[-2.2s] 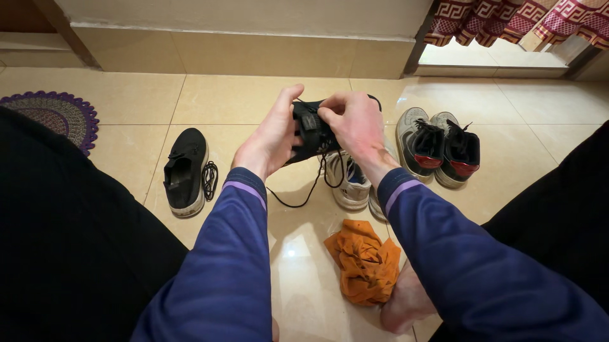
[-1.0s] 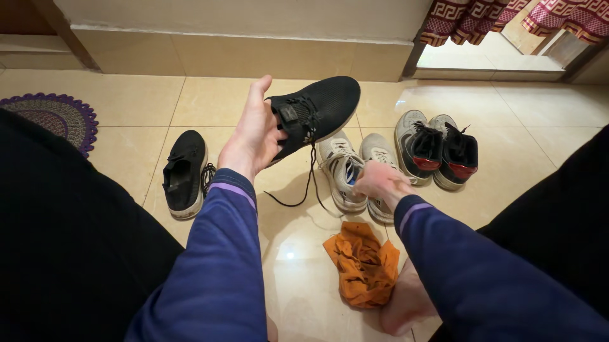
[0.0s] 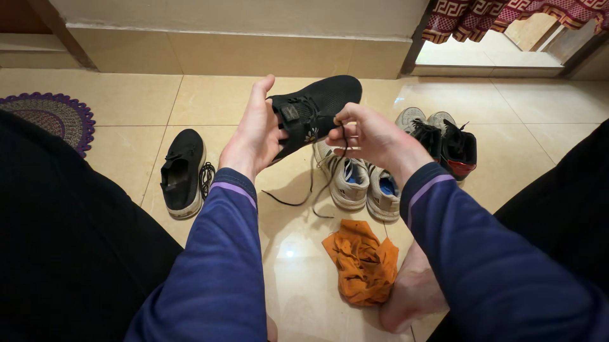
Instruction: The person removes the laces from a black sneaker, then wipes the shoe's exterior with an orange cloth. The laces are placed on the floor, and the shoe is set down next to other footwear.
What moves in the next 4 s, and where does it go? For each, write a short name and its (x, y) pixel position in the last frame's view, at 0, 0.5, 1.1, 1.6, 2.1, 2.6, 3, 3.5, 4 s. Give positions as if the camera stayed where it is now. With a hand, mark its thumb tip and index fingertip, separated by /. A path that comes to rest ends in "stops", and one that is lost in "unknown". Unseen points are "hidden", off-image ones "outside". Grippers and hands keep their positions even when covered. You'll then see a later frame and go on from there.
black sneaker: (304, 116) (297, 123) (299, 124) (300, 119) (286, 148) (293, 88) (291, 107) (305, 114) (305, 124)
black shoelace: (328, 133) (369, 75) (309, 152) (298, 153) (288, 155) (272, 160) (305, 151) stops
left hand: (270, 79)/(303, 99) (263, 86)/(292, 108) (265, 87)/(292, 111) (264, 87)/(298, 106) (258, 101)/(272, 93) (250, 88)/(279, 105) (258, 85)/(291, 92) (282, 89)/(314, 101) (289, 88)/(317, 103)
right hand: (339, 116)/(341, 124) (452, 4)/(458, 28) (361, 108)/(365, 108) (294, 142)/(299, 155) (193, 90)/(229, 123) (240, 149)/(250, 173) (312, 125)/(308, 125) (315, 110)/(320, 106) (321, 95)/(325, 105)

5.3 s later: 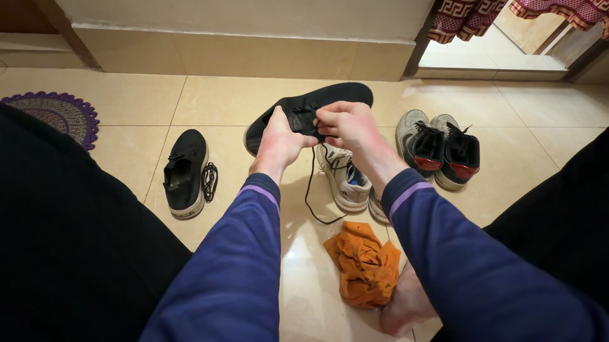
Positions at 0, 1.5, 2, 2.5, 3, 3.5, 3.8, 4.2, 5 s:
black sneaker: (307, 114) (303, 117) (302, 119) (298, 118) (291, 116) (297, 118) stops
black shoelace: (315, 149) (311, 129) (316, 139) (308, 131) (311, 135) (304, 139) (306, 139) (311, 134) (313, 143)
left hand: (315, 143)/(294, 115) (308, 136)/(298, 120) (308, 130)/(302, 124) (302, 132)/(285, 122) (291, 128)/(273, 120) (300, 130)/(282, 120) (302, 132)/(284, 123) (295, 132)/(278, 118) (299, 131)/(282, 118)
right hand: (322, 112)/(320, 116) (322, 110)/(320, 113) (322, 116)/(321, 117) (332, 110)/(322, 123) (348, 125)/(352, 130) (310, 139)/(318, 135) (310, 139)/(315, 141) (322, 134)/(321, 135) (316, 128)/(319, 127)

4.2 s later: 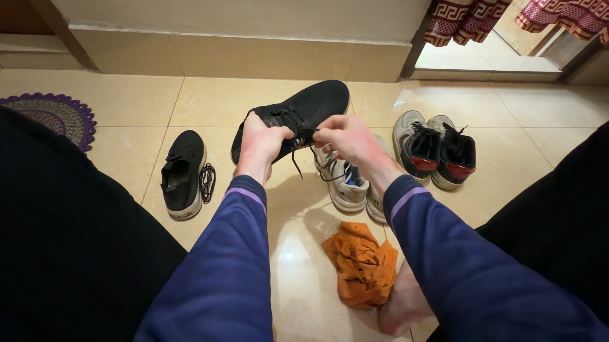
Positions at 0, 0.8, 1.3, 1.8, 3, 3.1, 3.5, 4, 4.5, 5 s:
black sneaker: (291, 118) (293, 120) (287, 123) (290, 122) (298, 150) (306, 150) (295, 147) (294, 134) (291, 129) (297, 132)
black shoelace: (306, 136) (308, 145) (358, 144) (311, 166) (296, 91) (300, 108) (299, 155) (302, 155) (298, 160) (303, 153)
left hand: (290, 134)/(274, 120) (294, 133)/(277, 119) (287, 135)/(273, 120) (290, 135)/(274, 120) (289, 144)/(291, 137) (294, 147)/(294, 141) (288, 140)/(281, 134) (287, 136)/(279, 129) (283, 134)/(276, 126) (291, 135)/(285, 127)
right hand: (317, 135)/(316, 136) (311, 130)/(314, 129) (404, 80)/(402, 83) (310, 154)/(305, 154) (313, 22)/(305, 2) (304, 51)/(306, 21) (313, 128)/(316, 128) (301, 140)/(316, 154) (292, 146)/(294, 155) (311, 132)/(314, 129)

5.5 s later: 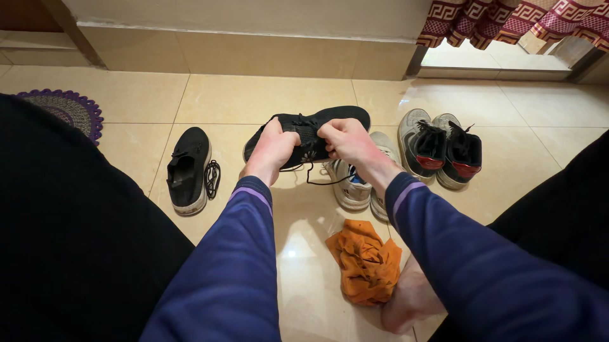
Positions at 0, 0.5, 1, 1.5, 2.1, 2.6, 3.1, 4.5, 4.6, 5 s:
black shoelace: (312, 155) (314, 154) (310, 160) (308, 152) (307, 148) (315, 134) (310, 138) (324, 116) (334, 103) (323, 119)
right hand: (321, 130)/(323, 142) (318, 140)/(323, 142) (319, 125)/(322, 131) (320, 138)/(317, 145) (314, 138)/(312, 128) (321, 114)/(320, 119) (326, 143)/(321, 132) (348, 91)/(345, 97) (354, 85)/(349, 95) (319, 121)/(320, 127)

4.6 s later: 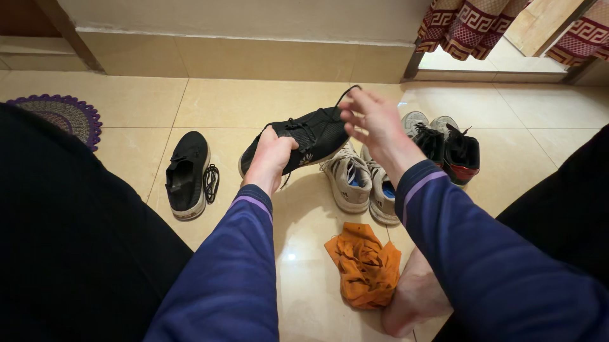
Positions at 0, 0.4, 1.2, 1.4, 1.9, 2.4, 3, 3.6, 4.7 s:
black shoelace: (333, 109) (323, 125) (323, 155) (321, 167) (320, 174) (328, 177) (325, 173) (319, 174) (315, 188)
left hand: (294, 143)/(286, 136) (295, 142)/(289, 133) (294, 143)/(289, 134) (299, 144)/(293, 136) (300, 146)/(296, 137) (307, 148)/(308, 136) (291, 144)/(287, 133) (304, 145)/(301, 134) (295, 142)/(291, 134)
right hand: (353, 92)/(349, 101) (319, 127)/(320, 133) (341, 144)/(350, 155) (317, 136)/(319, 133) (318, 141)/(318, 134) (324, 140)/(328, 135) (309, 148)/(308, 150) (313, 146)/(313, 143) (305, 172)/(303, 175)

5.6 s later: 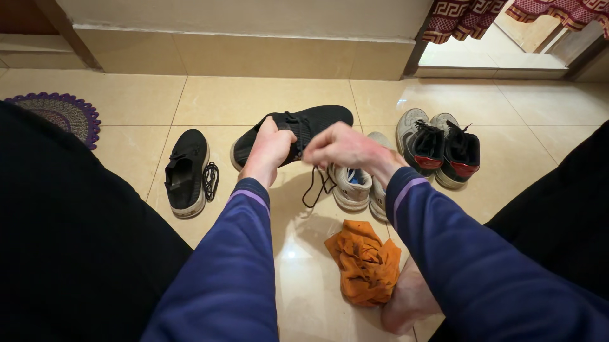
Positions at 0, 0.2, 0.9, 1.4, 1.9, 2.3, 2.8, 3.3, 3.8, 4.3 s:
black sneaker: (298, 134) (299, 134) (295, 131) (306, 137) (299, 135) (292, 127) (307, 132) (297, 137) (308, 148) (307, 144)
black shoelace: (316, 177) (314, 181) (312, 179) (315, 174) (313, 175) (302, 189) (315, 181) (315, 138) (319, 177) (319, 179)
left hand: (291, 137)/(285, 130) (293, 137)/(286, 131) (289, 135)/(284, 128) (302, 139)/(291, 121) (294, 139)/(288, 131) (286, 128)/(280, 119) (303, 133)/(292, 116) (291, 138)/(286, 131) (303, 147)/(302, 138) (302, 142)/(299, 134)
right hand: (308, 161)/(306, 162) (308, 165)/(310, 168) (302, 162)/(299, 162) (319, 130)/(323, 128) (309, 157)/(308, 156) (318, 213)/(313, 210) (319, 129)/(323, 123) (340, 69)/(347, 88) (360, 10)/outside (323, 137)/(328, 138)

